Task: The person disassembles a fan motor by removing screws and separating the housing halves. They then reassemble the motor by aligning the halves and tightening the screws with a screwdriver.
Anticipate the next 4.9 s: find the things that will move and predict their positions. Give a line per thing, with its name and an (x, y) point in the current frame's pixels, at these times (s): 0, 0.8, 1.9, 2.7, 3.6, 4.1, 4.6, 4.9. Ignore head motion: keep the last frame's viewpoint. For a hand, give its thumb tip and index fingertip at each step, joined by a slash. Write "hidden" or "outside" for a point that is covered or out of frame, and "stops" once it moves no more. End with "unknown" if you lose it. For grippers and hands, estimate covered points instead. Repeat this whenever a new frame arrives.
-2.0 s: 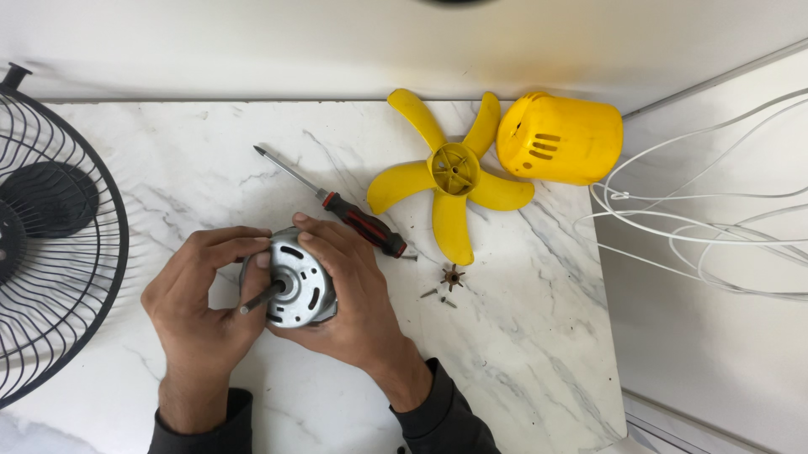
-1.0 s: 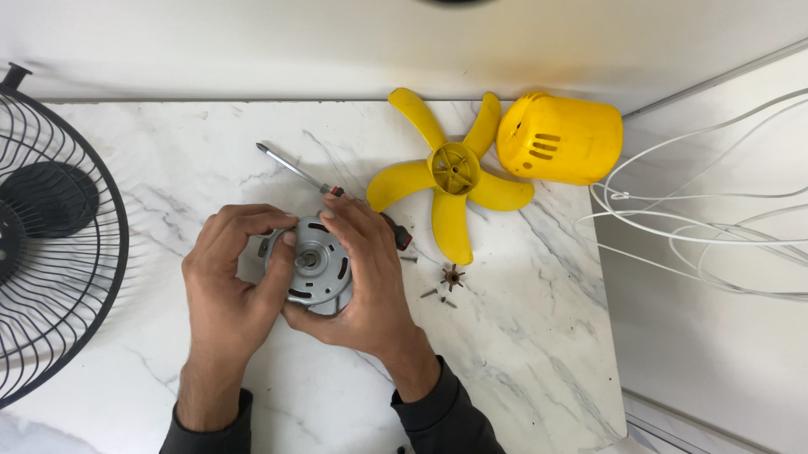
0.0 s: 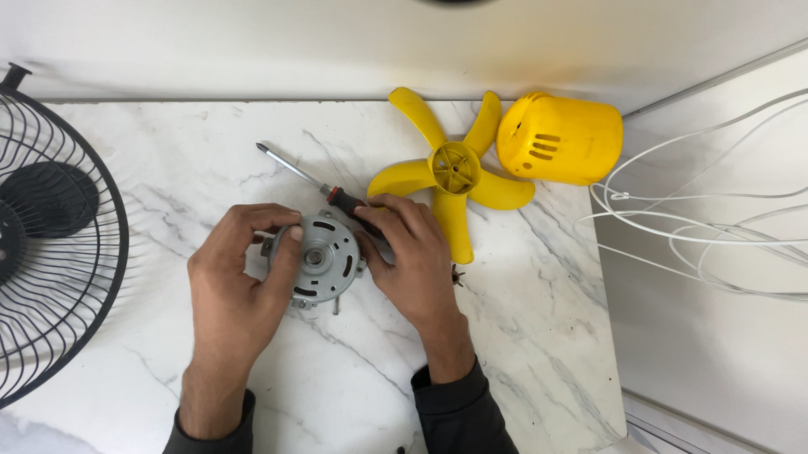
silver fan motor: (313, 259) (304, 239) (272, 224) (232, 205) (235, 203) stops
red and black screwdriver: (348, 204) (364, 202) (388, 194) (411, 223) (385, 223) stops
left hand: (292, 232)/(288, 221) (284, 275)/(258, 203) (317, 248)/(243, 202) (246, 239)/(234, 234) (243, 240)/(248, 231) (244, 242)/(251, 235) (244, 243)/(246, 238) (256, 233)/(251, 235)
right hand: (360, 237)/(361, 210) (399, 217)/(424, 194) (448, 211)/(446, 172) (485, 217)/(453, 181) (445, 210)/(422, 183) stops

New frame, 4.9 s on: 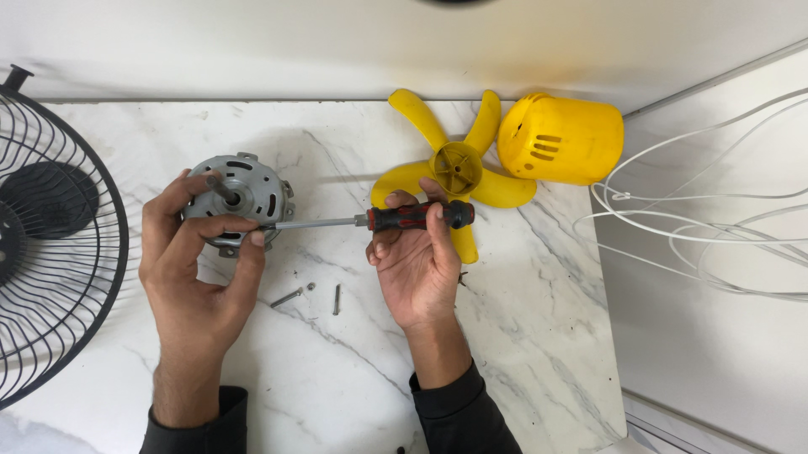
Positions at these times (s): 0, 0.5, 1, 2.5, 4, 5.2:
silver fan motor: (237, 202) (237, 203) (237, 201) (241, 201) (233, 205) (242, 223)
red and black screwdriver: (385, 219) (384, 222) (385, 223) (392, 234) (397, 209) (393, 204)
left hand: (256, 233)/(250, 235) (242, 244)/(248, 239) (248, 239)/(247, 227) (272, 237)/(250, 235) (284, 226)/(246, 209) (293, 235)/(250, 187)
right hand: (443, 209)/(424, 186) (441, 211)/(423, 186) (443, 213)/(422, 192) (439, 219)/(420, 204) (416, 213)/(434, 168) (404, 206)/(434, 154)

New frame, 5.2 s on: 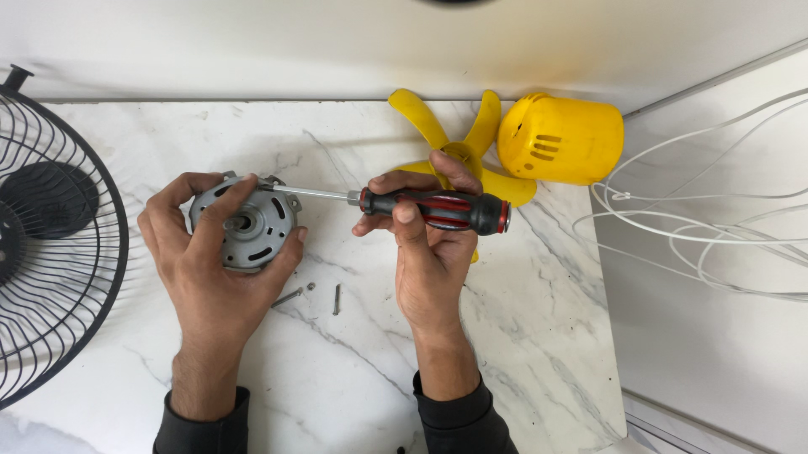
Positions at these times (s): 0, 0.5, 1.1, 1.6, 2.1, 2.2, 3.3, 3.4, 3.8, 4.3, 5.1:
red and black screwdriver: (394, 203) (385, 212) (374, 205) (375, 221) (371, 218) (375, 214) (399, 203) (411, 191) (357, 201) (326, 211) (318, 193)
left hand: (295, 236)/(252, 188) (293, 235)/(252, 189) (294, 234)/(255, 193) (298, 244)/(262, 190) (298, 244)/(267, 187) (298, 242)/(268, 188) (301, 237)/(248, 190) (293, 237)/(228, 193) (273, 250)/(229, 186) (284, 252)/(219, 195) (236, 270)/(255, 253)
right hand: (405, 206)/(434, 154) (377, 226)/(427, 160) (375, 229)/(442, 165) (365, 249)/(415, 203) (368, 247)/(417, 199) (375, 245)/(422, 193) (419, 211)/(434, 183) (443, 194)/(449, 170) (378, 220)/(371, 197) (331, 249)/(317, 236) (266, 280)/(281, 218)

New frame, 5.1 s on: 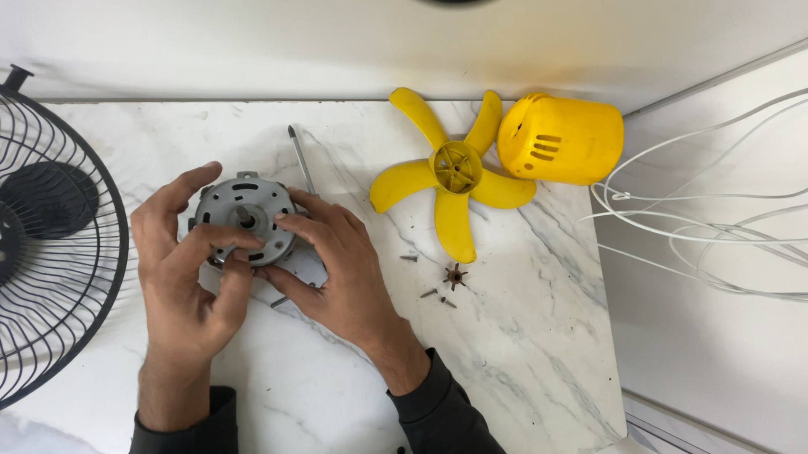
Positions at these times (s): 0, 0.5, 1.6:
left hand: (233, 269)/(251, 252) (273, 262)/(267, 256) (261, 260)/(237, 251)
right hand: (263, 278)/(278, 217) (270, 276)/(263, 209) (257, 272)/(279, 208)

